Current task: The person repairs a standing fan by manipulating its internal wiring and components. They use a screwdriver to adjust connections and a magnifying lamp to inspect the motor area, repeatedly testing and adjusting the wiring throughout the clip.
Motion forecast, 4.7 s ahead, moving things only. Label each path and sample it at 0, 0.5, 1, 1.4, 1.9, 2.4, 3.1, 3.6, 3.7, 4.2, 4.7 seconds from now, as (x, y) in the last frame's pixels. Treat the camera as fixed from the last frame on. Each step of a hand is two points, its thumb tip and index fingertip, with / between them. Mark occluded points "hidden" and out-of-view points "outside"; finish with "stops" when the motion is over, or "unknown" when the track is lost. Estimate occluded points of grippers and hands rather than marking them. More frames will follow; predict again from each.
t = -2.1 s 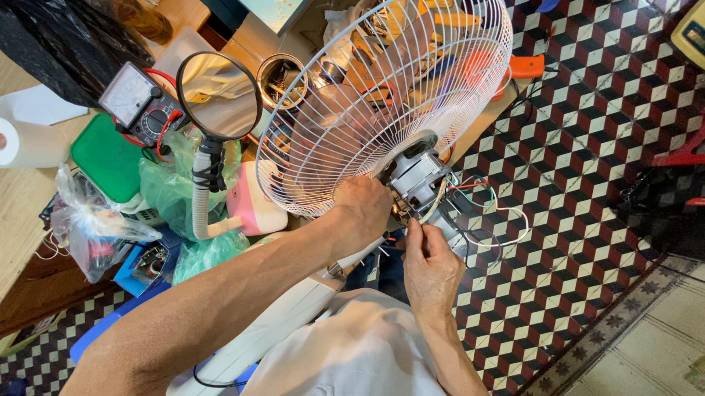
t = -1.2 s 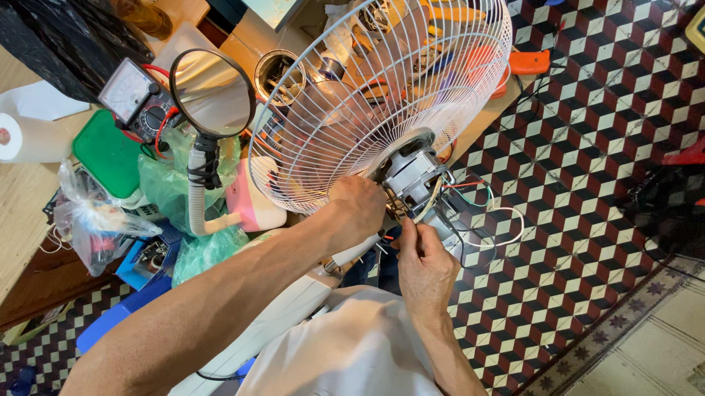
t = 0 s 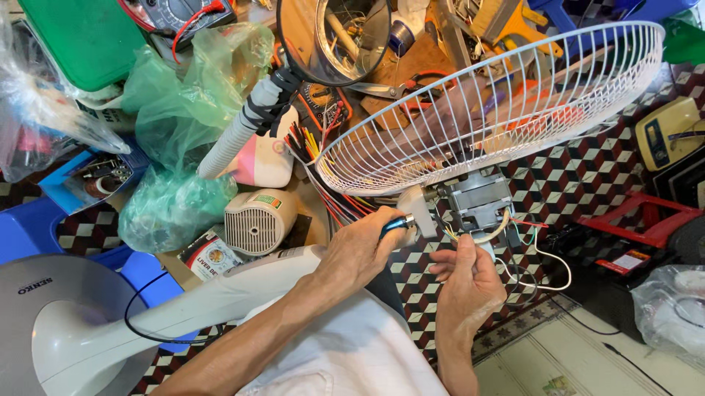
blue lighter: (397, 224) (401, 218) (413, 219) (411, 218) (405, 216) (409, 215) (407, 215) (415, 215) (415, 216) (420, 216) (424, 212)
left hand: (403, 232)/(400, 216) (425, 219)/(403, 214) (431, 231)/(402, 215) (428, 225)/(397, 216) (435, 225)/(401, 216) (405, 227)/(395, 218) (421, 225)/(399, 211) (438, 223)/(410, 210) (437, 224)/(415, 212) (424, 227)/(397, 218) (421, 225)/(399, 215)

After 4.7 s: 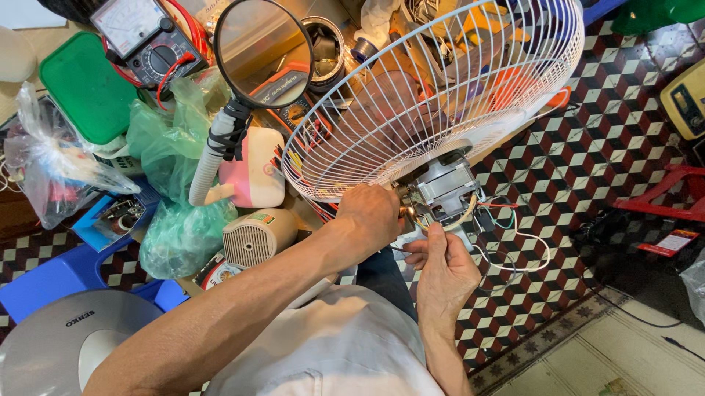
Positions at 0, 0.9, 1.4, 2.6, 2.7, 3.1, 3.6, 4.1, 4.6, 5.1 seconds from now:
blue lighter: (402, 210) (395, 204) (332, 233) outside stops
white zip tie: hidden hidden hidden outside outside outside (465, 14) (481, 242) (386, 239) (552, 285)
left hand: (403, 224)/(382, 216) (387, 220)/(380, 213) (340, 256)/(326, 235) (392, 166)/(386, 146) (392, 160)/(386, 140) (384, 128)/(380, 107) (364, 207)/(369, 183) (350, 248)/(357, 235) (304, 249)/(308, 232) (337, 263)/(326, 235)
right hand: (436, 227)/(420, 238) (430, 227)/(414, 237) (435, 227)/(418, 234) outside outside outside (655, 14)/(661, 3) (465, 278)/(471, 260) (387, 256)/(388, 248) (519, 294)/(518, 291)

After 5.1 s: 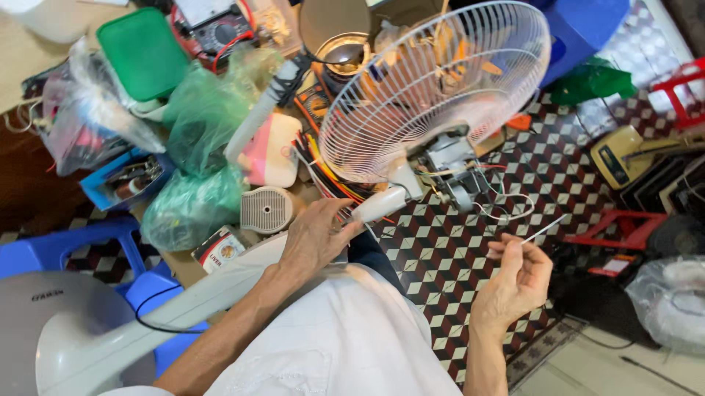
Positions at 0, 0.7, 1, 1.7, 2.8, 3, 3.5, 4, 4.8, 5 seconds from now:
small pale green card with handwriting: hidden hidden hidden (583, 247) outside outside outside outside outside outside
left hand: (357, 226)/(348, 203) (372, 226)/(369, 194) (367, 218)/(361, 185) (461, 251)/(459, 232) outside outside outside outside outside outside
right hand: (514, 246)/(512, 246) (426, 203)/(421, 201) (429, 185)/(420, 183) (561, 271)/(552, 279) (361, 133)/(353, 131) (354, 136)/(345, 136) (347, 146)/(339, 143) (348, 154)/(339, 150) (343, 156)/(338, 154) (334, 158)/(329, 157)

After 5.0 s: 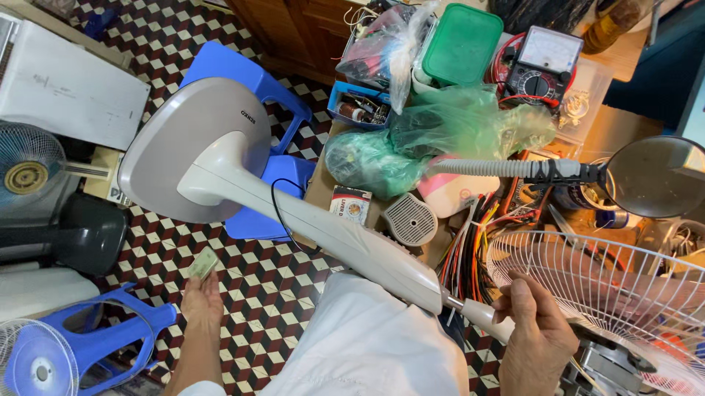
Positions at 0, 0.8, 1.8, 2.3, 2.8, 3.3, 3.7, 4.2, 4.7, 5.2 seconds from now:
white zip tie: hidden hidden hidden hidden hidden (537, 388) (524, 393) (533, 389) (546, 374) (550, 368)
small pale green card with handwriting: (203, 264) (220, 259) (452, 203) (370, 173) (355, 210) (351, 218) stops
left hand: (190, 268)/(194, 260) (210, 262)/(205, 257) (446, 197)/(449, 181) (358, 169)/(361, 159) (351, 203)/(352, 198) (513, 377)/(518, 367) (551, 384)/(540, 385) (563, 366)/(575, 356) (557, 364)/(569, 357) (583, 356)/(574, 354)
right hand: (520, 285)/(513, 275) (450, 254)/(445, 247) (506, 319)/(506, 296) (503, 328)/(505, 321) (482, 347)/(481, 342) outside outside outside (543, 390)/(528, 376) (537, 383)/(522, 370)

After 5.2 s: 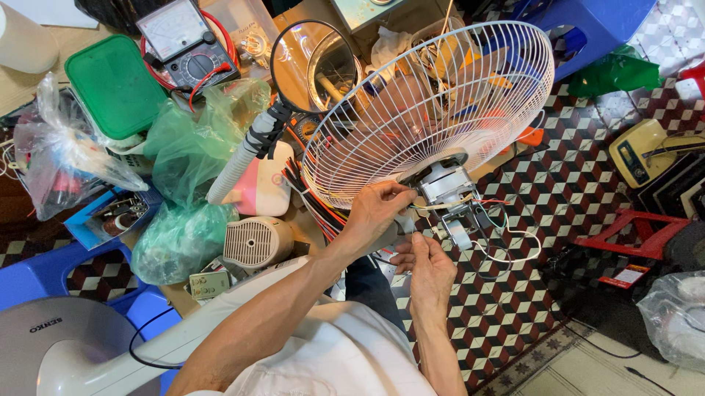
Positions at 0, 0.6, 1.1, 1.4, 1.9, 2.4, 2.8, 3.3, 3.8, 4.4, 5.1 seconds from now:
white zip tie: (413, 220) (403, 209) (400, 212) (402, 213) (403, 210) (401, 211) (403, 210) (401, 210) (401, 203) (404, 207) (401, 211)
left hand: (414, 194)/(414, 196) (392, 200)/(392, 201) (392, 212)/(393, 208) (395, 214)/(399, 215) (397, 209)/(396, 209) stops
right hand: (418, 237)/(407, 238) (412, 216)/(405, 217) (413, 211)/(406, 212) (412, 211)/(406, 213) (410, 214)/(405, 217) (411, 213)/(405, 216) (410, 214)/(405, 215) (410, 213)/(404, 214) (408, 207)/(401, 210) (410, 215)/(397, 211) (402, 218)/(400, 212)

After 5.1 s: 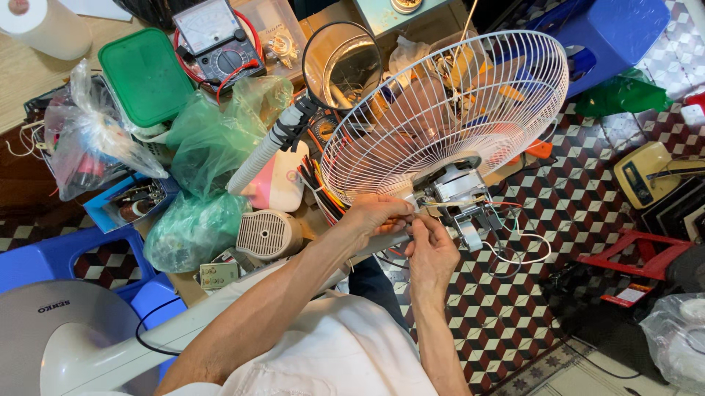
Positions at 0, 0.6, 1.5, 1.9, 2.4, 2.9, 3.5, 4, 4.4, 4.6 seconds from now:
white zip tie: (415, 215) (416, 211) (419, 218) (414, 221) (417, 216) (407, 212) (401, 210) (397, 212) stops
left hand: (410, 208)/(409, 211) (411, 209)/(408, 213) (416, 209)/(414, 222) (415, 204)/(413, 216) (406, 202)/(404, 201) (412, 201)/(409, 191) (403, 201)/(401, 199) (402, 201)/(400, 199) (400, 206)/(398, 197) (394, 212)/(387, 213)
right hand: (416, 221)/(414, 215) (415, 218)/(415, 218) (415, 226)/(418, 227) (410, 241)/(412, 242) (438, 230)/(417, 227) (407, 224)/(394, 223) (405, 221)/(391, 219) (394, 223)/(382, 223) (399, 225)/(384, 226) (400, 225)/(384, 230)

